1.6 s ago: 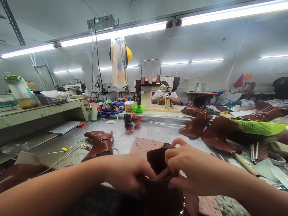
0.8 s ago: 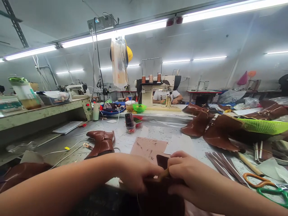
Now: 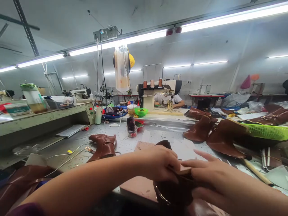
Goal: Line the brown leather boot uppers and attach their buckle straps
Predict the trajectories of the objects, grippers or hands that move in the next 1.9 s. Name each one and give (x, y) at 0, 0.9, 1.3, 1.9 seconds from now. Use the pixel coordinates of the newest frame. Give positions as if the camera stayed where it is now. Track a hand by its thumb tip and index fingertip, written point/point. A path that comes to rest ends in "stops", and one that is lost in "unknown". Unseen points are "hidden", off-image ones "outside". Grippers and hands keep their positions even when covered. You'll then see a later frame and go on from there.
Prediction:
brown leather boot upper with buckle strap: (173, 185) (171, 197) (175, 182) (165, 177)
left hand: (174, 183)/(173, 180) (167, 187)/(168, 179) (167, 178)/(160, 178) (161, 180)/(157, 183)
right hand: (189, 185)/(191, 192) (180, 176)/(178, 183) (180, 189)/(169, 184) (174, 172)/(181, 176)

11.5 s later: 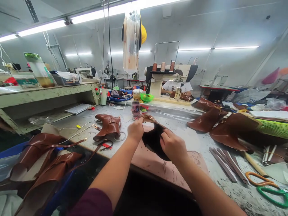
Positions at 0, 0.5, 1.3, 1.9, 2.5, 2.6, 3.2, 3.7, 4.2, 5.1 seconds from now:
brown leather boot upper with buckle strap: (154, 137) (161, 141) (164, 140) (163, 140) (164, 141) (164, 141) (165, 140) (162, 138) (166, 141) (166, 133)
left hand: (140, 124)/(142, 121) (152, 119)/(148, 118) (147, 154)/(146, 156) (152, 156)/(149, 158) (150, 154)/(148, 157) (150, 154)/(149, 157) (168, 192)/(165, 164) (162, 178)/(166, 167) (163, 176)/(162, 153) (169, 165)/(169, 160)
right hand: (162, 139)/(160, 138) (168, 131)/(168, 132) (164, 160)/(161, 154) (166, 160)/(166, 159) (166, 163)/(168, 165) (166, 163)/(168, 166) (174, 160)/(176, 167) unknown

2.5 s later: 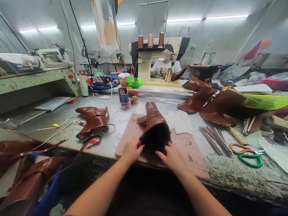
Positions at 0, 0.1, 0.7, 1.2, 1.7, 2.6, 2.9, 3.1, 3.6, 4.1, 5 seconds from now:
brown leather boot upper with buckle strap: (155, 129) (155, 129) (156, 128) (153, 126) (158, 128) (156, 121) (155, 137) (160, 131) (165, 127) (171, 143) (166, 138)
left hand: (142, 145)/(140, 148) (142, 145)/(140, 147) (162, 180)/(157, 151) (155, 166)/(159, 155) (157, 164)/(154, 141) (161, 154)/(161, 147) (157, 169)/(157, 166) (149, 144)/(150, 134) (157, 139)/(156, 141) (168, 160)/(165, 161) (156, 148)/(159, 144)
right hand: (158, 150)/(160, 152) (158, 151)/(160, 153) (166, 146)/(169, 153) unknown

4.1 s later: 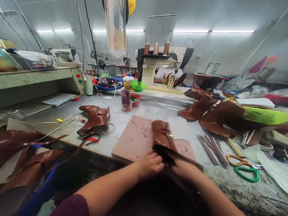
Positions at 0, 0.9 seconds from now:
brown leather boot upper with buckle strap: (167, 147) (163, 141)
left hand: (163, 163)/(160, 164) (152, 150)/(156, 146)
right hand: (172, 162)/(161, 148) (163, 161)/(156, 150)

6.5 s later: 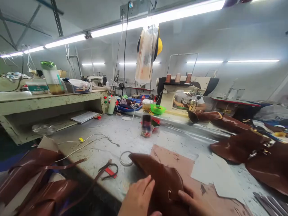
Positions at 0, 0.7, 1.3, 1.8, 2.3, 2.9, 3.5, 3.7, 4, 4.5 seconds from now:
brown leather boot upper with buckle strap: (163, 183) (169, 196) outside outside outside (189, 207) (192, 208) outside outside (191, 204)
right hand: (180, 186)/(167, 180) outside outside unknown

